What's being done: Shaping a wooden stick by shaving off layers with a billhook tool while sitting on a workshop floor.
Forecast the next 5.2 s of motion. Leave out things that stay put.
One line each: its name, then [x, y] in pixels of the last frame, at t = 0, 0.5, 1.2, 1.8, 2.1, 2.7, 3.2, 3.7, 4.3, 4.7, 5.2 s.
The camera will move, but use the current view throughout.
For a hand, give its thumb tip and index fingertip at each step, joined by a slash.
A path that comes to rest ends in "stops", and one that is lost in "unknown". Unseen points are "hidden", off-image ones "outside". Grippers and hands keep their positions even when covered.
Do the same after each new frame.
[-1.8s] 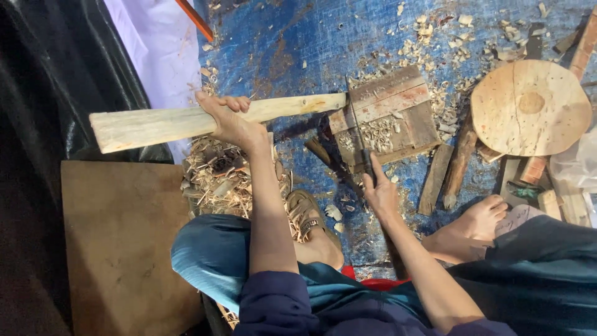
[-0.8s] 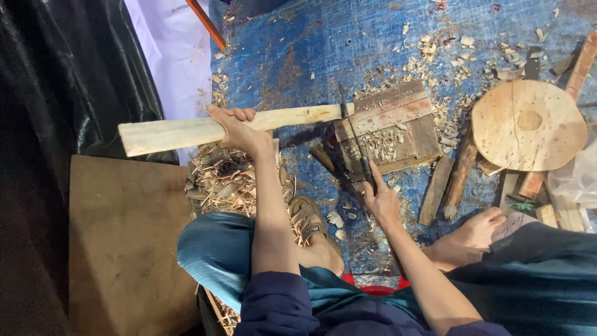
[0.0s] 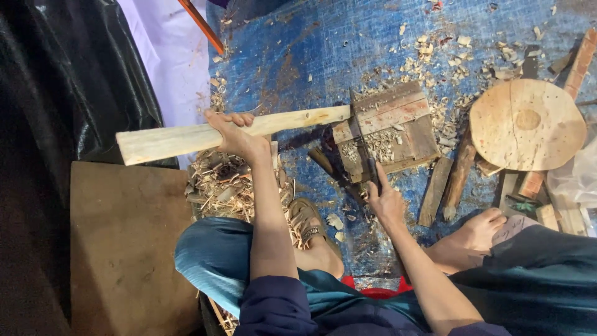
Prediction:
long pale wooden stick: [250, 127] [249, 125] [262, 128] [257, 110] [259, 109] [263, 109] [262, 111] [264, 109] [261, 113] [260, 115] [255, 117]
long-handled billhook: [374, 177] [376, 173] [372, 169] [351, 176] [360, 179] [354, 185] [371, 183] [366, 177] [372, 176] [378, 180] [372, 177]
left hand: [206, 117]/[227, 121] [212, 117]/[235, 124] [195, 123]/[224, 127] [187, 95]/[212, 103] [186, 94]/[211, 102] [193, 93]/[222, 107] [192, 93]/[218, 111] [192, 94]/[216, 110] [188, 100]/[211, 110] [189, 103]/[212, 113] [183, 103]/[205, 115]
right hand: [369, 185]/[374, 163] [375, 178]/[380, 164] [368, 174]/[375, 155] [349, 181]/[353, 159] [357, 193]/[361, 170] [351, 191]/[353, 168] [364, 189]/[370, 166] [362, 185]/[368, 162] [364, 184]/[371, 161] [373, 185]/[378, 164] [365, 183]/[373, 161]

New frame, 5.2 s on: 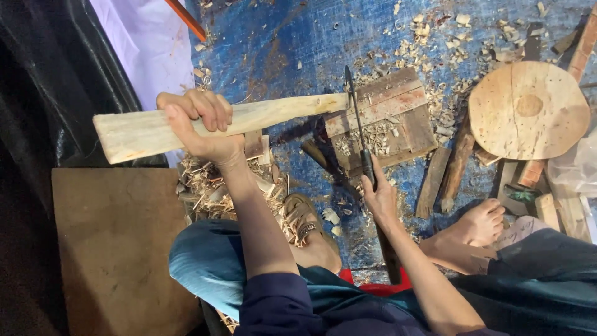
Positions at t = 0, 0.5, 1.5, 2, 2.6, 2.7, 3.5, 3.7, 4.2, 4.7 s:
long pale wooden stick: [244, 118] [246, 118] [249, 107] [246, 119] [246, 116] [245, 114] [251, 108] [251, 106] [245, 114] [239, 116]
long-handled billhook: [369, 171] [366, 172] [374, 168] [375, 170] [362, 173] [352, 179] [372, 176] [351, 180] [361, 179] [371, 172]
left hand: [162, 107]/[188, 118] [165, 108]/[192, 118] [174, 100]/[183, 56] [162, 140]/[201, 121] [149, 137]/[191, 111] [154, 132]/[192, 102] [158, 126]/[200, 91] [162, 124]/[203, 88] [157, 137]/[197, 100] [148, 143]/[189, 109]
right hand: [362, 178]/[370, 155] [360, 178]/[368, 155] [367, 172]/[366, 175] [360, 179]/[371, 177] [360, 176]/[360, 180] [348, 182]/[349, 187] [365, 180]/[369, 184] [344, 187]/[350, 187] [353, 182]/[357, 185] [369, 176]/[369, 178]

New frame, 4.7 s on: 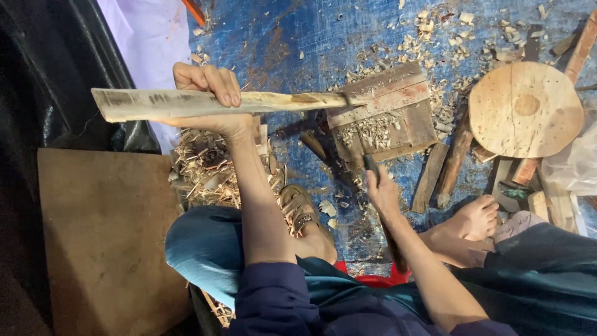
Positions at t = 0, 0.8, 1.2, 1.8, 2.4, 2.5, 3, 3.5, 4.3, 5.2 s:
long pale wooden stick: [247, 102] [258, 108] [255, 106] [256, 109] [255, 107] [256, 109] [249, 110] [253, 116] [249, 120] [244, 90]
long-handled billhook: [371, 168] [336, 182] [339, 185] [344, 185] [353, 179] [368, 176] [374, 173] [377, 173] [381, 169] [370, 168]
left hand: [155, 123]/[198, 92] [173, 87]/[192, 79] [167, 91]/[192, 80] [164, 96]/[188, 90] [161, 98]/[183, 88] [163, 102]/[185, 93] [156, 103]/[177, 94] [224, 98]/[238, 95] [220, 106]/[237, 103] [219, 64]/[247, 81]
right hand: [369, 172]/[369, 174] [331, 188]/[336, 182] [333, 191]/[335, 185] [337, 191]/[338, 183] [349, 186]/[350, 185] [362, 181]/[363, 182] [370, 174]/[371, 180] [370, 175]/[372, 182] [379, 171]/[381, 177] [360, 174]/[367, 179]

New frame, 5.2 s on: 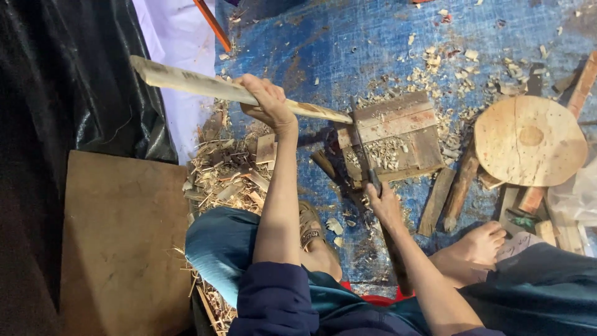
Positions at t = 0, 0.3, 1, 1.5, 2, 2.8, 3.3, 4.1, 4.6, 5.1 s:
long pale wooden stick: [259, 97] [253, 85] [265, 62] [265, 60] [262, 62] [260, 64] [261, 70] [248, 67] stops
long-handled billhook: [374, 181] [374, 181] [374, 181] [378, 183] [372, 178] [376, 179] [374, 180] [374, 181] [359, 184] [371, 182]
left hand: [239, 72]/[263, 89] [245, 64]/[251, 67] [249, 37]/[257, 36] [255, 36]/[262, 37] [251, 40]/[262, 43] [249, 41]/[261, 44] [244, 47]/[255, 49] [229, 47]/[238, 47] [230, 44]/[217, 31] [227, 45]/[204, 33]
right hand: [365, 186]/[371, 191] [370, 188]/[380, 176] [373, 191]/[376, 167] [377, 193]/[380, 169] [372, 188]/[376, 163] [374, 190]/[379, 167] [375, 190]/[378, 167] [375, 191]/[377, 169] [360, 196]/[362, 171] [373, 192]/[374, 170]

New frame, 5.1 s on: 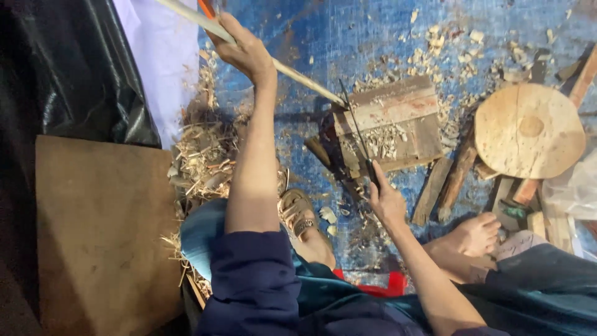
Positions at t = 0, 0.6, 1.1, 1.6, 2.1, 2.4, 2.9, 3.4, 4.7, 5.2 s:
long pale wooden stick: [244, 45] [242, 52] [257, 52] [257, 43] [269, 73] [274, 76] [262, 73] [263, 69] [250, 47] [245, 80]
long-handled billhook: [372, 175] [376, 177] [376, 175] [383, 185] [379, 176] [374, 173] [345, 175] [346, 180] [367, 174] [371, 174]
left hand: [225, 19]/[199, 3] [219, 27]/[222, 20] [252, 27]/[259, 30] [227, 33]/outside [260, 45]/[275, 40] [268, 52]/[282, 50] [255, 49]/[265, 54] [265, 45]/[268, 46] [239, 26]/[248, 26] [269, 65]/[275, 77]
right hand: [374, 186]/[377, 163] [374, 186]/[381, 163] [375, 184]/[382, 161] [381, 198]/[389, 178] [374, 184]/[385, 176] [365, 184]/[375, 178] [337, 179]/[342, 174] [342, 188]/[349, 178] [359, 179]/[364, 183] [363, 178]/[369, 186]

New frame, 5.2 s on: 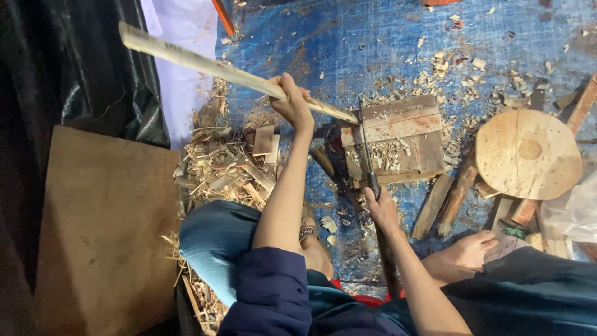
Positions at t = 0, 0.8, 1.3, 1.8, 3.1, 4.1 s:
long pale wooden stick: [259, 85] [288, 64] [293, 85] [253, 101] [250, 104] [261, 97]
left hand: [283, 72]/[288, 84] [339, 100]/[331, 88] [276, 105]/[274, 105] [241, 104]/[243, 95] [200, 83]/[196, 77] [243, 64]/[206, 36]
right hand: [366, 187]/[371, 196] [364, 197]/[372, 203] [366, 201]/[375, 205] stops

